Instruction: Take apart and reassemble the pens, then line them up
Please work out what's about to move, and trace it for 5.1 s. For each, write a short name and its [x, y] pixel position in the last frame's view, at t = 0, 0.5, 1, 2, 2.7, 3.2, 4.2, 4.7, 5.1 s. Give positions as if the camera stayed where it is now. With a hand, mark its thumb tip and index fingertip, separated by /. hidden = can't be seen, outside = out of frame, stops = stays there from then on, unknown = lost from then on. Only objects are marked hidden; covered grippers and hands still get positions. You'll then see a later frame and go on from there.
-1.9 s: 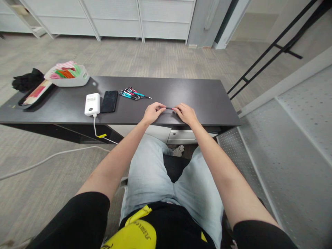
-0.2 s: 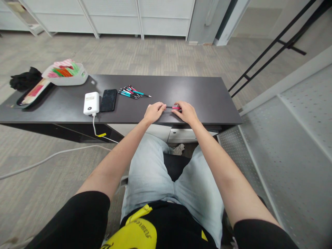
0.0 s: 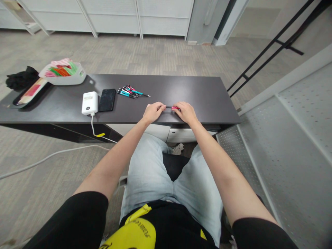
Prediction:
pink and black pen: [172, 107] [171, 107] [176, 105] [181, 106] [180, 104] [206, 90] [217, 85] stops
left hand: [165, 106]/[165, 111] [165, 107]/[165, 111] [169, 110]/[169, 112] [170, 110]/[168, 110] [168, 109]/[168, 110] [169, 110]/[168, 111] [172, 112]/[170, 112] [174, 115]/[173, 111] unknown
right hand: [172, 108]/[172, 109] [172, 108]/[172, 111] [178, 100]/[184, 98] [180, 98]/[182, 97] [175, 107]/[177, 108] [206, 95]/[205, 96] [226, 82]/[225, 81] [144, 87]/[143, 87] [137, 93]/[131, 86]

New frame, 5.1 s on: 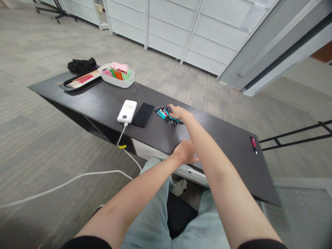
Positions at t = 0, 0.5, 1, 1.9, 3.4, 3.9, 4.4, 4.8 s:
pink and black pen (barrel): [170, 111] [191, 106] [226, 145] [210, 155] [208, 155] stops
teal and black pen: [175, 120] [176, 131] stops
right hand: [170, 116]/[166, 106] [191, 107]/[186, 104] [218, 141]/[214, 144] [203, 148]/[199, 150] [202, 149]/[197, 152] [201, 148]/[198, 147] [201, 147]/[197, 147] [203, 150]/[198, 150]

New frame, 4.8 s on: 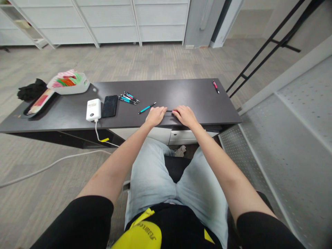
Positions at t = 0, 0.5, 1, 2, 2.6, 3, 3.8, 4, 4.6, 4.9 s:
pink and black pen (barrel): [173, 111] [175, 110] [179, 108] [174, 113] stops
right hand: [173, 111]/[172, 114] [173, 111]/[172, 111] [177, 108]/[175, 107] [171, 112]/[170, 116] [171, 113]/[171, 114] [172, 112]/[171, 114] stops

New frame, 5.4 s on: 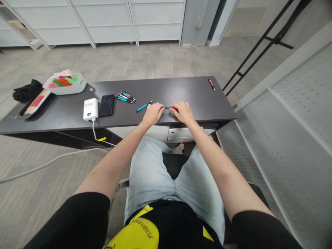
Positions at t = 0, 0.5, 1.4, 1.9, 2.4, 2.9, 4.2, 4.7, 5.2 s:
pink and black pen (barrel): [172, 108] [172, 109] [173, 108] [176, 107] [176, 107] [176, 106] [176, 106] [177, 106] [179, 105]
black pen grip section: hidden hidden [162, 106] [156, 101] [156, 103] [157, 104] [160, 105] [163, 109] [163, 109]
left hand: [163, 109]/[164, 110] [164, 111]/[167, 111] [162, 108]/[164, 108] [155, 102]/[158, 103] [154, 105]/[156, 104] [155, 105]/[155, 101] [164, 111]/[161, 104] [166, 115]/[166, 106] [169, 111]/[168, 110]
right hand: [169, 108]/[169, 110] [169, 109]/[168, 111] [170, 107]/[170, 110] [172, 104]/[172, 108] [172, 104]/[172, 108] [173, 105]/[172, 108] [174, 105]/[173, 108] stops

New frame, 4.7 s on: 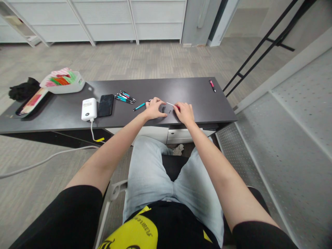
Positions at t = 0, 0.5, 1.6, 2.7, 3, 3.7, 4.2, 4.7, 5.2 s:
pink and black pen (barrel): [177, 107] [179, 106] [181, 103] [178, 105] [181, 106] [185, 97] [185, 108] [182, 107] [188, 99]
white ink refill: [171, 104] [173, 102] [169, 112] [170, 109] stops
left hand: [166, 116]/[166, 107] [169, 112]/[168, 110] [166, 117]/[168, 117] [148, 104]/[149, 102] [151, 104]/[152, 105] [154, 105]/[155, 106] [153, 104]/[153, 106] [151, 103]/[151, 102] [179, 110]/[175, 111]
right hand: [174, 105]/[173, 109] [175, 104]/[174, 107] [178, 101]/[176, 105] [175, 106]/[174, 105] [179, 108]/[178, 109] [184, 101]/[183, 100] [190, 100]/[190, 102] [181, 109]/[184, 111] [188, 100]/[187, 104]

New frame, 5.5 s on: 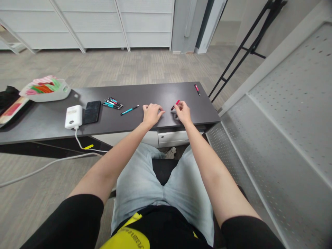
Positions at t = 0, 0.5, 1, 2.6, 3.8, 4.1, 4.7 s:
pink and black pen (barrel): [176, 104] [172, 104] [158, 114] [167, 105] [168, 104] [169, 104] [164, 106]
white ink refill: [158, 113] [158, 113] [158, 113] hidden [165, 113] [162, 107] [156, 94]
left hand: [163, 111]/[162, 114] [149, 116]/[153, 117] [150, 116]/[151, 114] [163, 117]/[160, 117] [160, 113]/[159, 118] [159, 109]/[159, 111] [155, 90]/[151, 90]
right hand: [174, 105]/[175, 106] [171, 106]/[171, 107] [155, 116]/[157, 117] [163, 105]/[168, 107] [164, 104]/[168, 106] [166, 103]/[170, 105] [161, 108]/[165, 108]

